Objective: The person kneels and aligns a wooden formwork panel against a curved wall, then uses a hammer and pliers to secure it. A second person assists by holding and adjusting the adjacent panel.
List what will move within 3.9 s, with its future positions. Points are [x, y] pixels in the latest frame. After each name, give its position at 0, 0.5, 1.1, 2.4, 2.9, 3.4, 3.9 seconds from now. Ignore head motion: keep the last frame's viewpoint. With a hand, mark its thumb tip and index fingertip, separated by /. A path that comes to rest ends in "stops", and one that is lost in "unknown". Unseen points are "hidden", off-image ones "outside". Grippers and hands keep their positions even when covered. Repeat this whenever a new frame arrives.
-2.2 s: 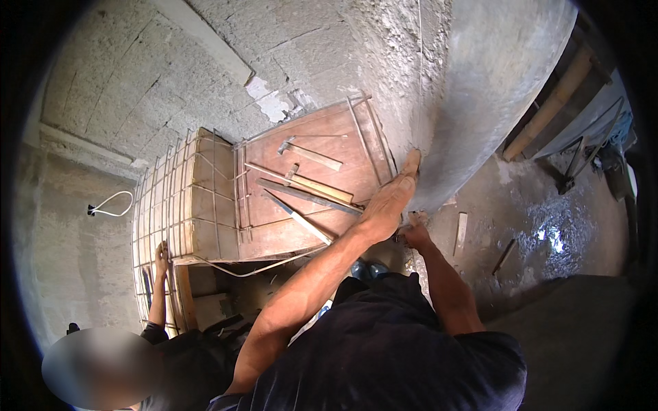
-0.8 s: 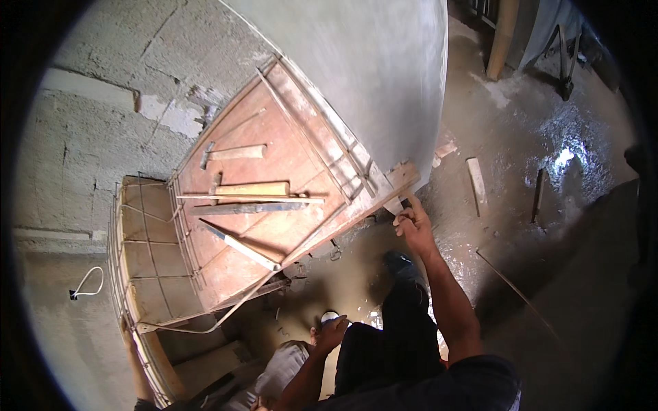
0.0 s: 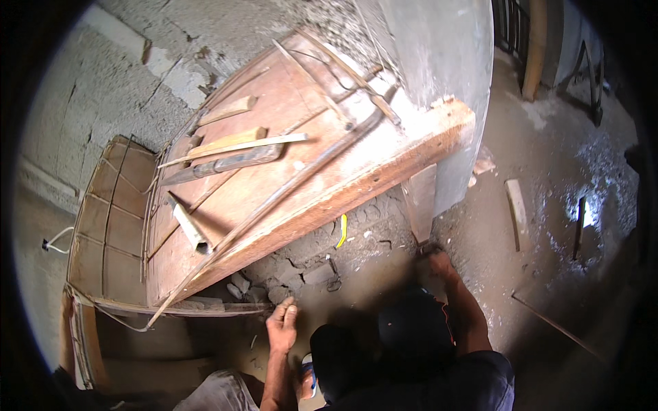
left hand: [292, 307]/[291, 300] [179, 267]/[165, 256] [200, 253]/[201, 257] [201, 268]/[191, 253] [213, 264]/[186, 255] [237, 261]/[188, 255] [230, 255]/[191, 252]
right hand: [426, 257]/[426, 253] [493, 171]/[499, 160] [463, 94]/[457, 89] [452, 103]/[448, 96] stops

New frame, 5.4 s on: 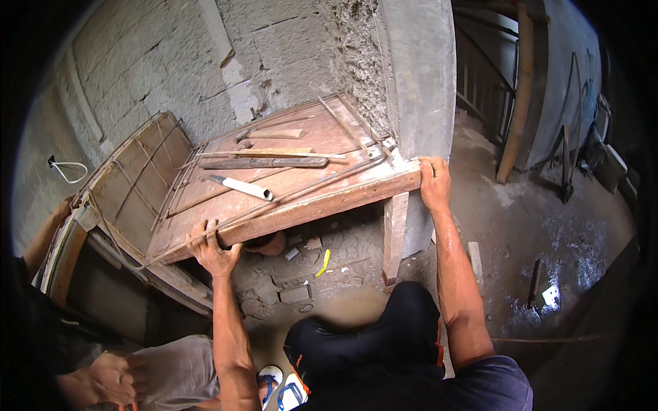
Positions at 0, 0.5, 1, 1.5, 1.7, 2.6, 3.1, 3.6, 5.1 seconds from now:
right hand: [423, 162]/[423, 161] [422, 162]/[422, 162] [421, 162]/[422, 162] [421, 163]/[421, 162] [421, 163]/[421, 162] [422, 163]/[422, 162] [423, 162]/[422, 161] [423, 163]/[422, 162] [389, 155]/[384, 124]

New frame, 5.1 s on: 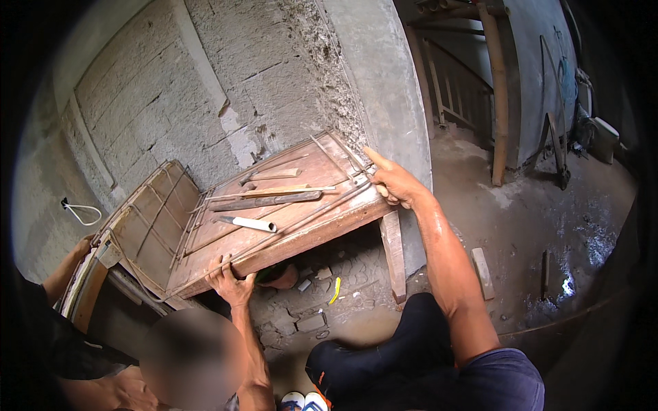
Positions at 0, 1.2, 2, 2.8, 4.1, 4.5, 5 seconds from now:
long bent steel rebar: [273, 237] [271, 239] [274, 238] [275, 238] [268, 248] [261, 253] [258, 248]
right hand: [374, 180]/[367, 153] [401, 232]/[396, 204] [424, 183]/[427, 179] [417, 177]/[414, 176] [426, 175]/[423, 173] [424, 177]/[421, 174] [413, 179]/[409, 178]

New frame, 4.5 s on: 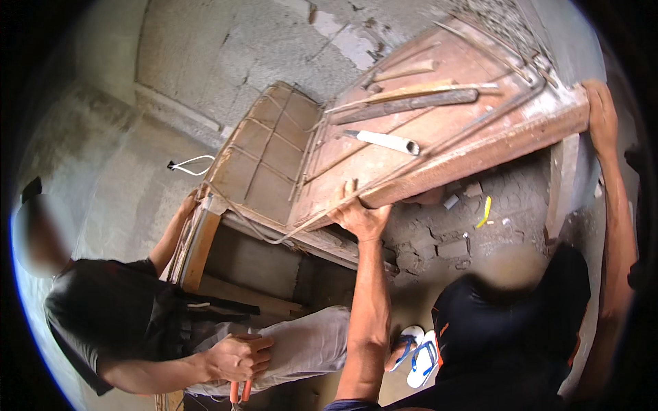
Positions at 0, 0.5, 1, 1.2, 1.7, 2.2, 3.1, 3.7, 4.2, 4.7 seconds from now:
long bent steel rebar: [396, 174] [393, 168] [397, 165] [394, 165] [393, 166] [385, 172] stops

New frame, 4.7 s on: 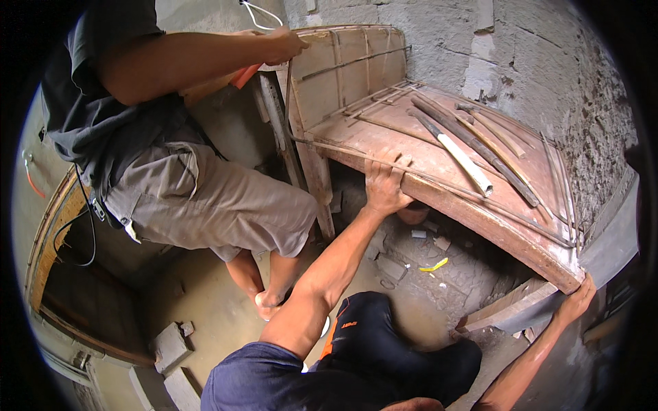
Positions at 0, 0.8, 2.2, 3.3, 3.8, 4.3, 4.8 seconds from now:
right hand: [588, 281]/[587, 274] [587, 281]/[584, 274] [589, 280]/[587, 272] [587, 280]/[586, 271] [587, 281]/[586, 272] [587, 281]/[585, 272] [601, 257]/[604, 246]

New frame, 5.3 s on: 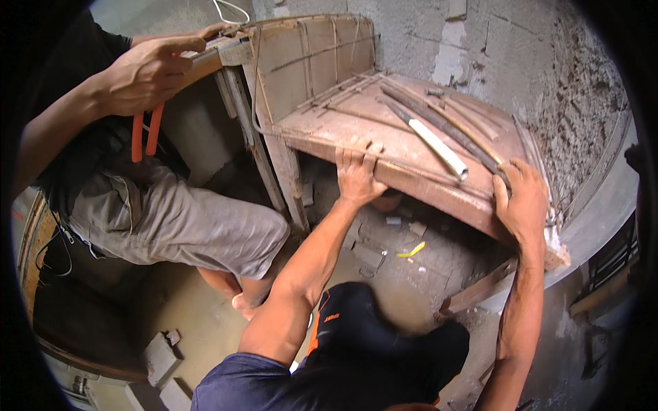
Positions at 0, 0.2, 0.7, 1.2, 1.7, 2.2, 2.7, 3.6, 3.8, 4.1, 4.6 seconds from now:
left hand: [387, 175]/[379, 146] [386, 174]/[379, 145] [386, 174]/[379, 146] [390, 175]/[378, 145] [389, 177]/[377, 145] [386, 177]/[374, 143] [326, 149]/[333, 132] [322, 138]/[335, 131] [324, 138]/[337, 131] stops

